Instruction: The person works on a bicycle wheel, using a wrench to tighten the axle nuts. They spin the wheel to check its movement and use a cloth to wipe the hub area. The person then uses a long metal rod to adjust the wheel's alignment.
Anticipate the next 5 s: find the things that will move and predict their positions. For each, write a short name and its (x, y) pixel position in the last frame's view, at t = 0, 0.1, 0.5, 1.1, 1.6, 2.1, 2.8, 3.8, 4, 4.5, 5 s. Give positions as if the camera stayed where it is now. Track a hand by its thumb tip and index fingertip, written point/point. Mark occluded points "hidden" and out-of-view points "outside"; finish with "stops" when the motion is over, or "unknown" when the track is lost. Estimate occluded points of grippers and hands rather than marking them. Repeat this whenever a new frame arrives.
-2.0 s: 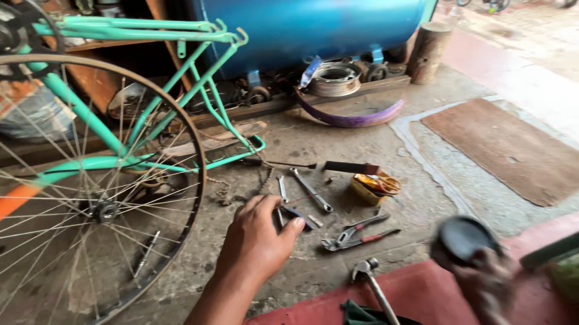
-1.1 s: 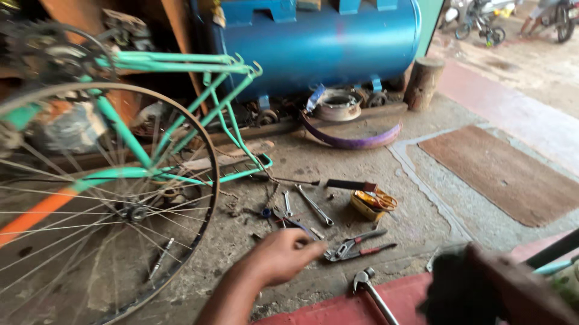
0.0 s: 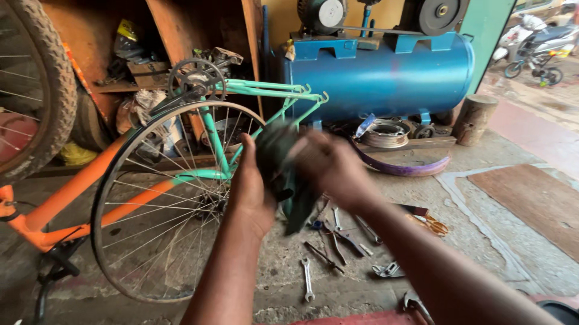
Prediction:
dark green cloth: (286, 173) (300, 167) (292, 208) (327, 213) (269, 237) hidden hidden hidden hidden hidden hidden
metal axle rod: (326, 257) (326, 257) (326, 257) hidden hidden (330, 272) (317, 267) (256, 138) (247, 143) (247, 147) (257, 148)
left hand: (255, 148)/(281, 146) (269, 146)/(294, 144) (269, 144)/(294, 147) (256, 171)/(269, 180) (264, 191)/(264, 196) (232, 300)/(194, 319) (260, 273)/(239, 264) (257, 152)/(272, 154) (242, 147)/(260, 144) (258, 155)/(267, 143) (269, 153)/(280, 143)
right hand: (297, 160)/(285, 155) (297, 166)/(282, 157) (312, 162)/(308, 150) (275, 225)/(258, 196) (281, 216)/(273, 206) (341, 275)/(348, 275) (322, 266)/(329, 271) (294, 195)/(297, 188) (295, 178)/(300, 161) (290, 181)/(290, 161) (298, 178)/(302, 157)

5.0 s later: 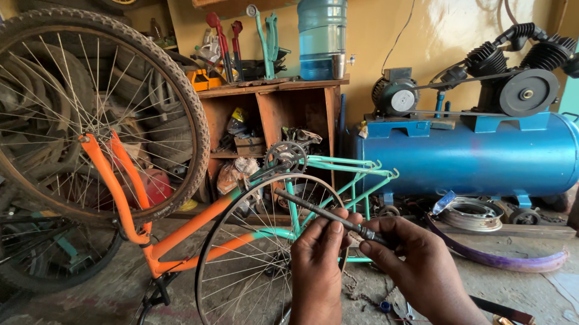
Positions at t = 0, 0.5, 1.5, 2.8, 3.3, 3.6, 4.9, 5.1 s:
spoked bicycle wheel without tire: (275, 264) (275, 264) (275, 264) (275, 264) (290, 273) (298, 280) (291, 316) (292, 313)
metal axle rod: (327, 215) (327, 215) (324, 216) (350, 182) (367, 170) (375, 160) (357, 273) (358, 293)
left hand: (337, 222)/(347, 214) (337, 220)/(345, 217) (338, 218)/(342, 225) (269, 205)/(255, 199) (259, 214)/(241, 211) (286, 217)/(270, 215) (272, 237)/(270, 230) (260, 244)/(264, 230)
right hand: (362, 246)/(366, 228) (362, 248)/(361, 229) (365, 247)/(363, 228) (377, 204)/(370, 206) (398, 192)/(390, 195) (412, 186)/(403, 190) (403, 273)/(392, 274) (399, 293)/(387, 291)

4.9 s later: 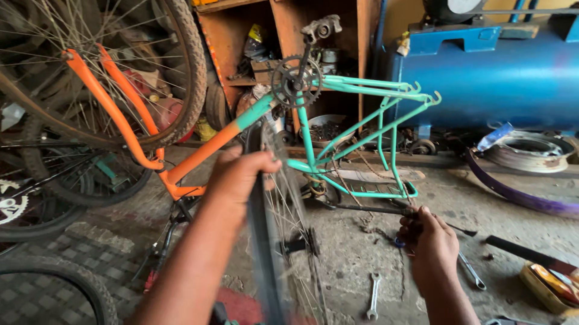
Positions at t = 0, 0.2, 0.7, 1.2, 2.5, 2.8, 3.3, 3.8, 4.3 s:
spoked bicycle wheel without tire: (294, 245) (297, 245) (294, 240) (294, 238) (290, 235) (299, 246) (319, 239) (307, 253) (310, 244)
metal axle rod: (371, 209) (369, 228) (348, 256) (333, 256) (318, 254) (316, 276) (345, 231) (336, 260) (334, 256)
left hand: (269, 166)/(269, 159) (255, 173)/(262, 159) (234, 152)/(228, 138) (234, 151)/(228, 139) (261, 153)/(255, 136) (294, 155)/(293, 138) (308, 215)/(300, 227) (302, 241)/(291, 231) (297, 238)/(299, 228)
right hand: (424, 212)/(411, 212) (415, 232)/(402, 229) (393, 268)/(382, 263) (367, 266)/(358, 259) (325, 256)/(331, 251) (386, 149)/(404, 117) (336, 181)/(344, 178) (371, 175)/(360, 164) (516, 246)/(514, 243)

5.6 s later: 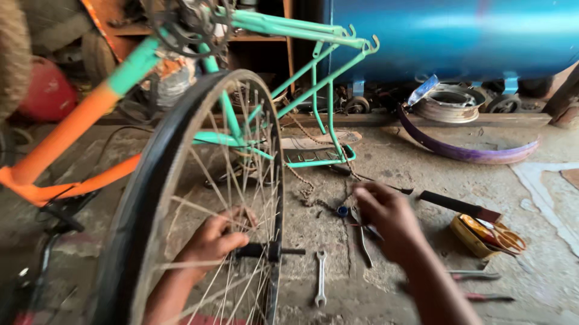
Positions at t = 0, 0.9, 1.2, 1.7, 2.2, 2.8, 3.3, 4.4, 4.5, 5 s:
metal axle rod: (291, 251) (294, 247) (295, 246) (288, 244) (286, 243) (283, 242) (284, 242) (286, 244) (286, 244) (281, 243)
small axle nut: hidden (313, 248) (313, 248) (304, 246) (301, 244) (299, 242) (301, 242) (301, 245) (300, 244) (293, 243)
left hand: (243, 240)/(252, 226) (248, 231)/(259, 215) (248, 231)/(259, 215) (240, 231)/(251, 215) (239, 231)/(250, 214) (234, 231)/(246, 217) stops
right hand: (358, 198)/(355, 194) (313, 257)/(312, 242) (313, 257)/(311, 242) (303, 255)/(303, 241) (303, 248)/(301, 242) (299, 253)/(298, 236) (301, 252)/(300, 236) (296, 255)/(299, 230) (300, 250)/(304, 243) (292, 247)/(294, 240)

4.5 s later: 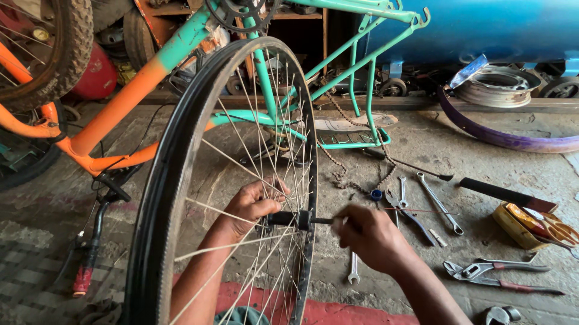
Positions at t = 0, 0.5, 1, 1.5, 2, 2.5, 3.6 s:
spoked bicycle wheel without tire: (287, 219) (285, 219) (274, 143) (313, 129) (322, 146) (327, 147) (273, 143)
metal axle rod: (322, 221) (317, 220) (297, 113) (333, 86) (373, 108) (377, 105) (306, 93)
left hand: (276, 206)/(286, 192) (272, 206)/(281, 193) (233, 130)/(242, 107) (267, 108)/(291, 98) (278, 128)/(290, 109) (289, 134)/(298, 120) (252, 132)/(268, 129)
right hand: (337, 228)/(340, 222) (330, 224)/(331, 218) (303, 81)/(316, 76) (310, 15)/(335, 5) (431, 90)/(423, 50) (423, 117)/(419, 30) (260, 33)/outside

